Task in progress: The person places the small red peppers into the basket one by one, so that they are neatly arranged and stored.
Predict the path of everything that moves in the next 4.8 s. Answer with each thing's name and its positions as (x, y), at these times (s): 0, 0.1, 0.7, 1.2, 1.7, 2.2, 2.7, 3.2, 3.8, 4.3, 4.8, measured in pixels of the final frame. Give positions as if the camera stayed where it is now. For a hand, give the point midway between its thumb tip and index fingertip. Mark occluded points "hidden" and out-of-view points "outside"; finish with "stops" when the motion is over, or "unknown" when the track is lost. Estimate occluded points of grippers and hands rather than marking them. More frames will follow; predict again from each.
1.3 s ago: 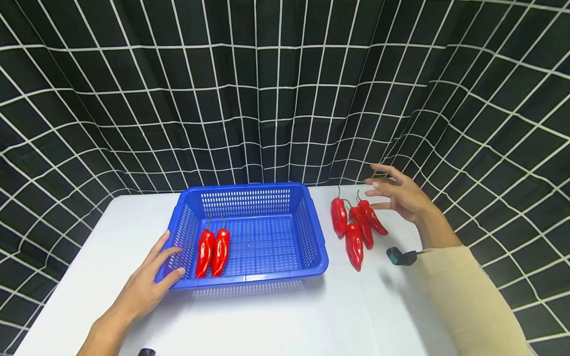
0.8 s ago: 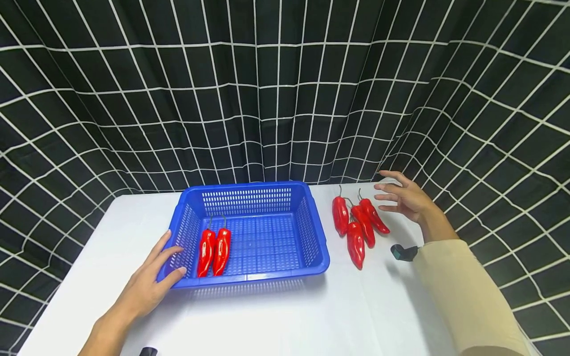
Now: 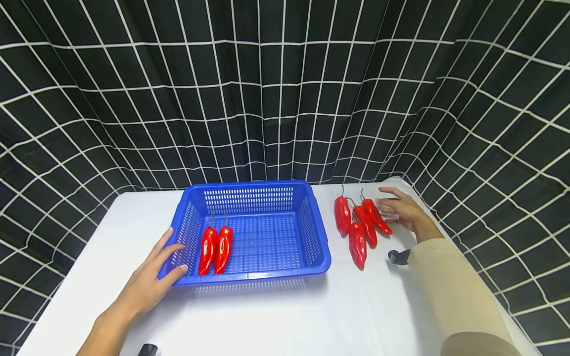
small red pepper: (376, 217) (376, 217) (376, 217) (374, 218) (379, 220) (377, 219) (382, 220) (386, 220) stops
right hand: (383, 195) (382, 196) (378, 201) (376, 205) (380, 204) (382, 205) (389, 204) (394, 203) (399, 198) (398, 197) (403, 197)

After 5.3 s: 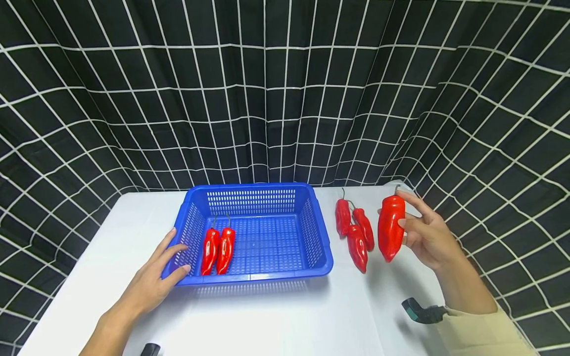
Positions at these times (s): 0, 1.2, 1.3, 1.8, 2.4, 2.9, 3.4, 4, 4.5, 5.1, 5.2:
small red pepper: (391, 227) (326, 225) (320, 225) (294, 230) (276, 235) (263, 235) (255, 238) (248, 246) (244, 249) stops
right hand: (403, 204) (336, 202) (330, 201) (302, 206) (280, 213) (267, 214) (259, 219) (251, 230) stops

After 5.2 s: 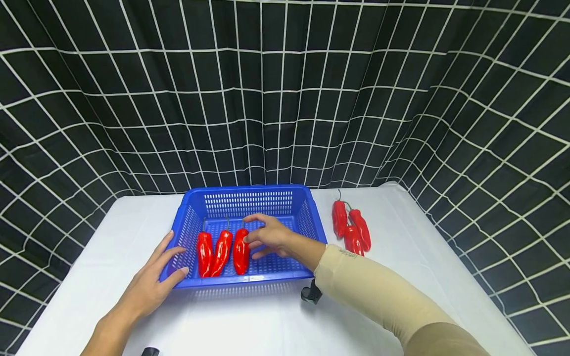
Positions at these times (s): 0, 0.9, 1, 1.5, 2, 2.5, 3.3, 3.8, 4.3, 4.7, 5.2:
right hand: (249, 231) (262, 216) (264, 214) (282, 211) (302, 208) (319, 206) (344, 201) (356, 201) (366, 201) (373, 200) (377, 202)

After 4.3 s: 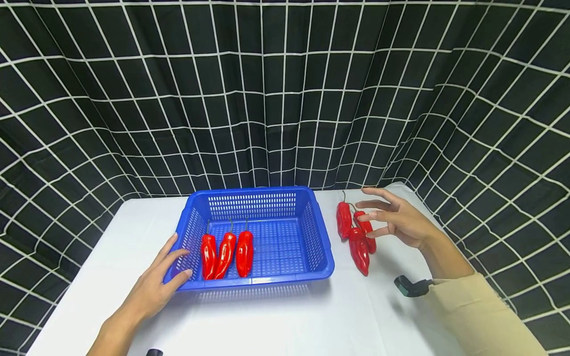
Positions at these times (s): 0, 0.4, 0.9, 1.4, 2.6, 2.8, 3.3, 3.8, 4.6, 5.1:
small red pepper: (367, 230) (367, 230) (367, 230) (367, 230) (365, 231) (367, 231) (371, 229) (377, 224) (381, 222) (371, 228)
right hand: (370, 202) (377, 201) (381, 203) (377, 209) (368, 220) (369, 220) (374, 219) (383, 212) (389, 205) (387, 207)

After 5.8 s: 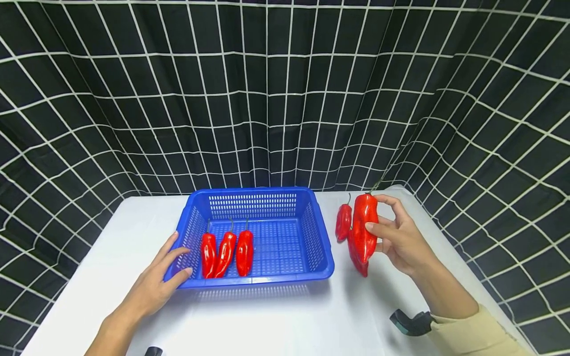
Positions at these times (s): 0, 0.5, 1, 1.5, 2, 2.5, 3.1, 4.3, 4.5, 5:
small red pepper: (364, 227) (337, 226) (312, 228) (293, 235) (281, 238) (274, 238) (268, 246) (256, 253) stops
right hand: (375, 210) (347, 208) (320, 211) (299, 218) (287, 222) (280, 225) (273, 234) (271, 240) (271, 238) (273, 233)

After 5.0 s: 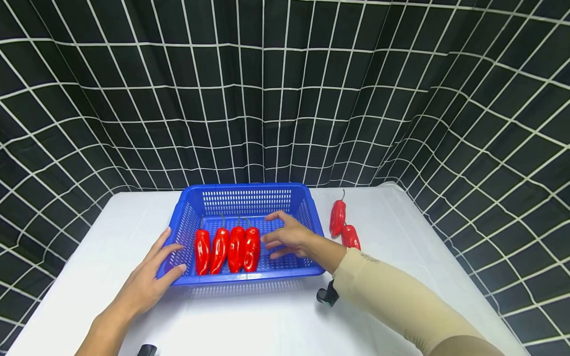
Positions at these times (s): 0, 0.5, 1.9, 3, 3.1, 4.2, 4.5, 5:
right hand: (268, 230) (276, 226) (317, 213) (366, 209) (369, 208) (374, 216) (371, 220) (366, 226)

